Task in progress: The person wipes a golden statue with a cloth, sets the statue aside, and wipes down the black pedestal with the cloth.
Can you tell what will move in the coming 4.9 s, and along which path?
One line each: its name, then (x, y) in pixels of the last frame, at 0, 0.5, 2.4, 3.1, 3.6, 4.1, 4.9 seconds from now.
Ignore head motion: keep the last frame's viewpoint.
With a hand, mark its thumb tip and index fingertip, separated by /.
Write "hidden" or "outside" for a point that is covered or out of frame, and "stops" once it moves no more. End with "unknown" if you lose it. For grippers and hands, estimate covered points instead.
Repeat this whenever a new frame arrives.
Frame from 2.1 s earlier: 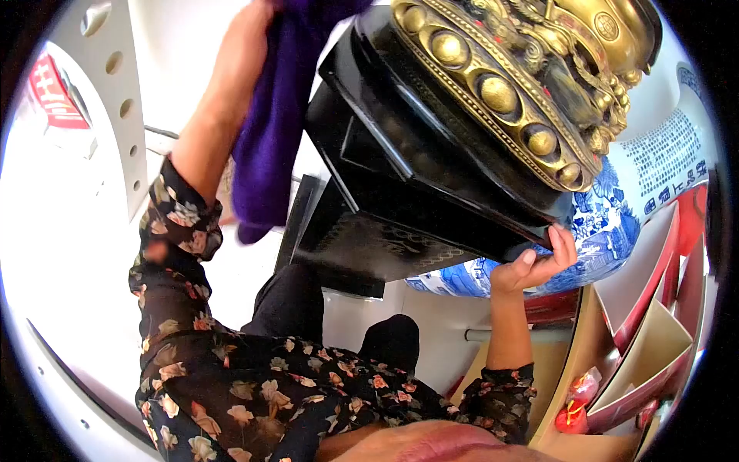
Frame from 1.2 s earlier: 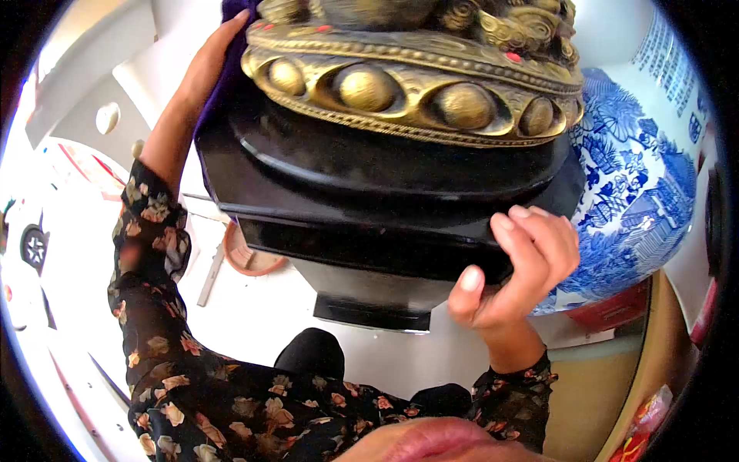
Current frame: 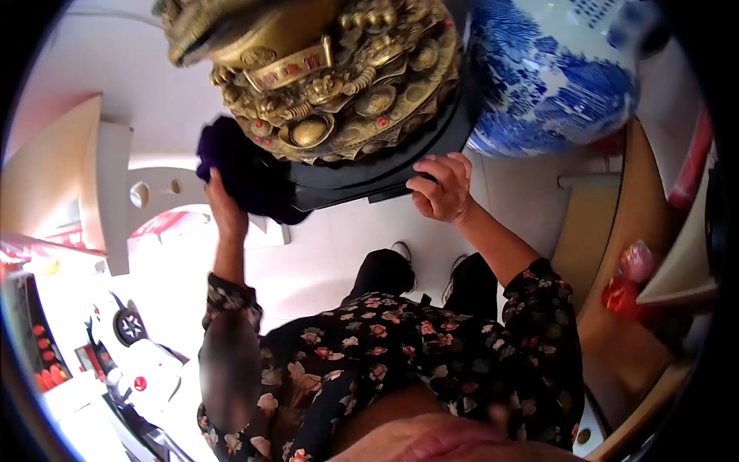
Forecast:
purple cloth: (248, 173) (358, 215) (475, 200) (480, 185) (484, 175) (483, 178) (482, 186)
left hand: (213, 167)/(231, 150) (344, 207)/(349, 193) (415, 116)/(414, 101) (429, 139)/(421, 123) (422, 138)/(416, 118) (420, 129)/(413, 114) (425, 125)/(415, 110)
right hand: (418, 185)/(411, 181) (382, 242)/(378, 229) (474, 200)/(470, 186) (450, 112)/(451, 116) (468, 162)/(475, 150) (465, 131)/(456, 144) (463, 179)/(467, 159)

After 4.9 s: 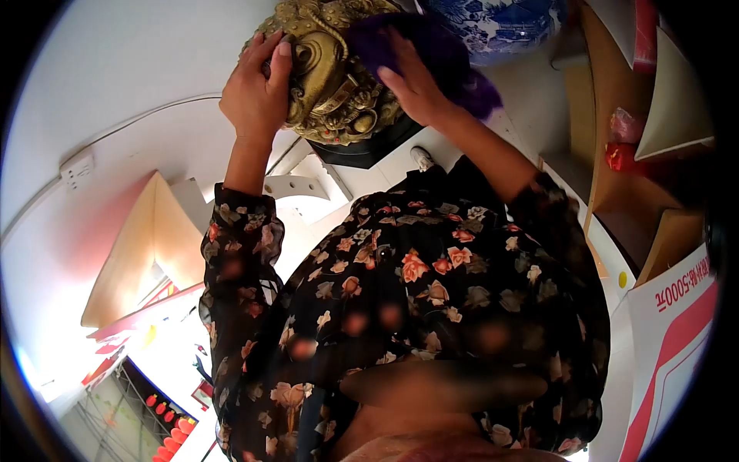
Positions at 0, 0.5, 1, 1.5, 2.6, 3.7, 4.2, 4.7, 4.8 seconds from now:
purple cloth: (427, 58) (374, 47) (290, 42) (377, 28) (280, 109) (316, 21) (326, 95) (334, 88) (337, 88)
left hand: (286, 44)/(278, 33) (283, 43)/(274, 38) (259, 57)/(234, 36) (247, 61)/(203, 32) (233, 118)/(250, 78) (295, 3)/outside (324, 99)/(316, 82) (322, 72)/(303, 46) (326, 75)/(302, 49)
right hand: (392, 64)/(391, 37) outside (297, 56)/(281, 19) (278, 6)/(294, 9) (240, 43)/(248, 20) (329, 64)/(323, 43) (331, 46)/(324, 31) (356, 15)/(348, 2) (357, 9)/outside

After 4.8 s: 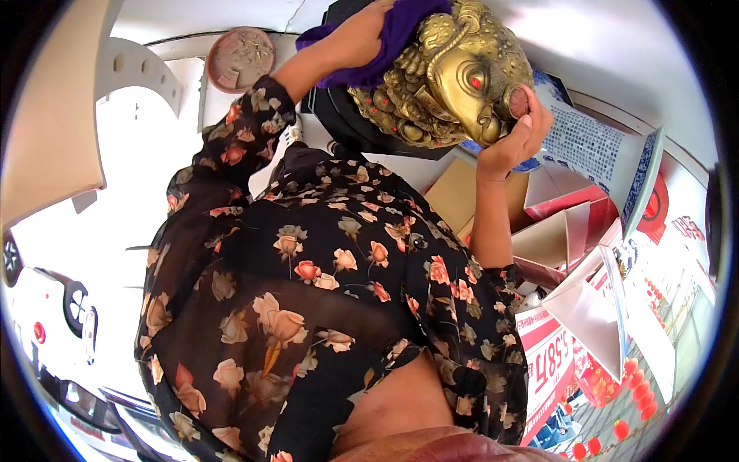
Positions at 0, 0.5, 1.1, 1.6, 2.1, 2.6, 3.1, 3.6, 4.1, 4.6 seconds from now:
purple cloth: (390, 44) (385, 34) (480, 104) (429, 99) (470, 113) (475, 96) (445, 130) (472, 162) (484, 135) (470, 132)
left hand: (399, 29)/outside (403, 21)/(416, 2) (454, 125)/(467, 111) (421, 110)/(434, 101) (462, 137)/(480, 130) (458, 95)/(474, 84) (433, 137)/(442, 124) (418, 141)/(458, 129) (481, 112)/(503, 98) (463, 103)/(482, 101)
right hand: (531, 115)/(523, 86) (534, 113)/(529, 89) (539, 116)/(539, 95) (545, 121)/(545, 102) (556, 123)/(541, 93) (545, 101)/(519, 68) (495, 129)/(511, 109) (509, 174)/(510, 159) (507, 131)/(507, 112) (488, 137)/(489, 119)

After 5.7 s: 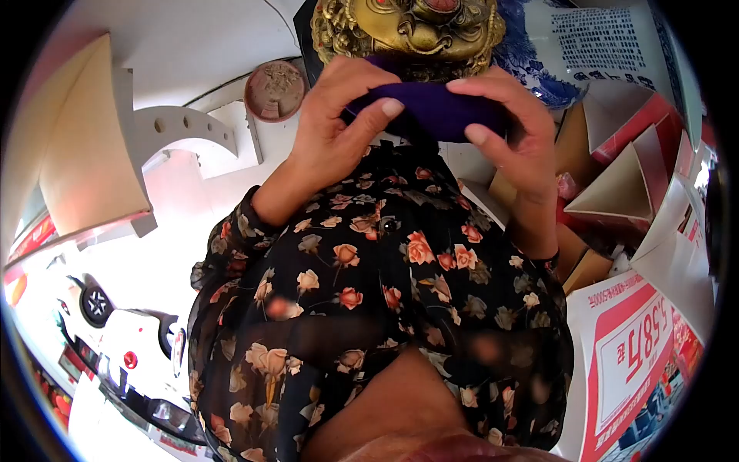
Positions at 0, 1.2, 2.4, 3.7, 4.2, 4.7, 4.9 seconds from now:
purple cloth: (430, 110) (376, 71) (399, 75) (436, 84) (457, 99) (472, 96) (468, 99)
left hand: (399, 107)/(400, 89) (353, 36)/(363, 14) (370, 55)/(385, 27) (411, 73)/(437, 46) (434, 134)/(477, 132) (445, 146)/(491, 152) (428, 122)/(444, 87)
right hand: (473, 123)/(458, 88) (405, 41)/(405, 30) (433, 50)/(415, 22) (456, 73)/(452, 39) (493, 96)/(495, 84) (516, 103)/(516, 106) (510, 100)/(526, 100)

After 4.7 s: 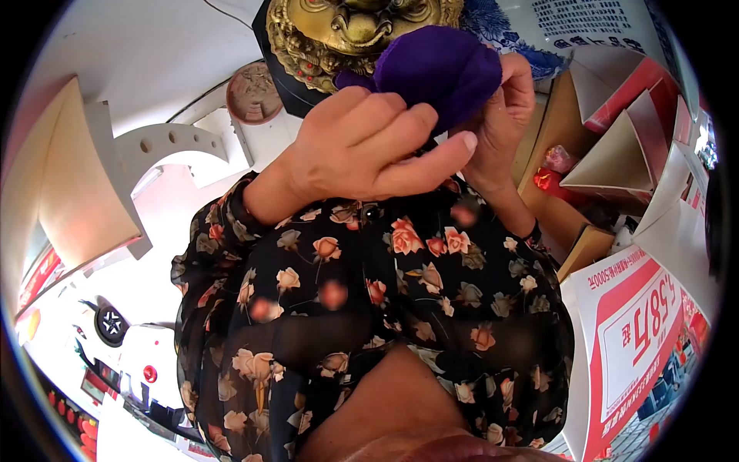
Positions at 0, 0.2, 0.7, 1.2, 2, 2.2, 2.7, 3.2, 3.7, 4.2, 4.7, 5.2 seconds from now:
purple cloth: (436, 75) (433, 80) (381, 61) (366, 73) (339, 48) (325, 45) (236, 113) (190, 85) outside outside (260, 30) (260, 17)
left hand: (415, 134)/(463, 136) (394, 110)/(404, 70) (341, 31)/(371, 10) (326, 48)/(349, 19) outside (329, 23)/outside (296, 143)/(275, 80) (205, 84)/(224, 64) outside outside (267, 46)/(259, 32) (252, 8)/outside
right hand: (487, 77)/(489, 80) (481, 74)/(499, 72) (420, 41)/(409, 35) (396, 55)/(381, 41) outside (353, 11)/outside (173, 167)/(166, 119) outside outside outside stops

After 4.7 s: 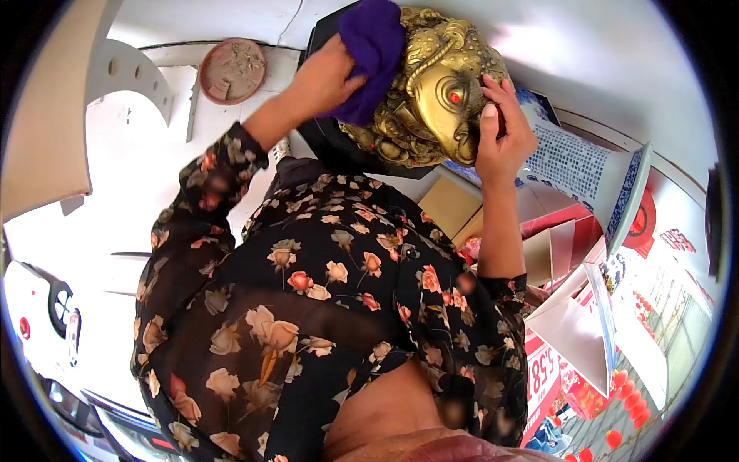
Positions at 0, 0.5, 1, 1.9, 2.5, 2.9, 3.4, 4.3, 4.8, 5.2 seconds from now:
purple cloth: (369, 55) (376, 42) (420, 26) (347, 43) (340, 70) (378, 35) (330, 112) (386, 95) (402, 119) (413, 160)
left hand: (366, 75)/(365, 55) (382, 31)/(379, 13) (417, 27)/(413, 19) (320, 24)/(344, 17) (370, 79)/(368, 62) (393, 11)/(386, 12) (353, 122)/(351, 110) (418, 60)/(412, 43) (422, 167)/(423, 146) (435, 196)/(431, 178)
right hand: (490, 105)/(487, 90) (490, 108)/(488, 91) (489, 106)/(489, 91) (490, 107)/(489, 92) (493, 109)/(493, 93) (495, 107)/(494, 94) (502, 109)/(501, 95) (504, 107)/(505, 97) (516, 105)/(516, 99) (516, 102)/(521, 95)

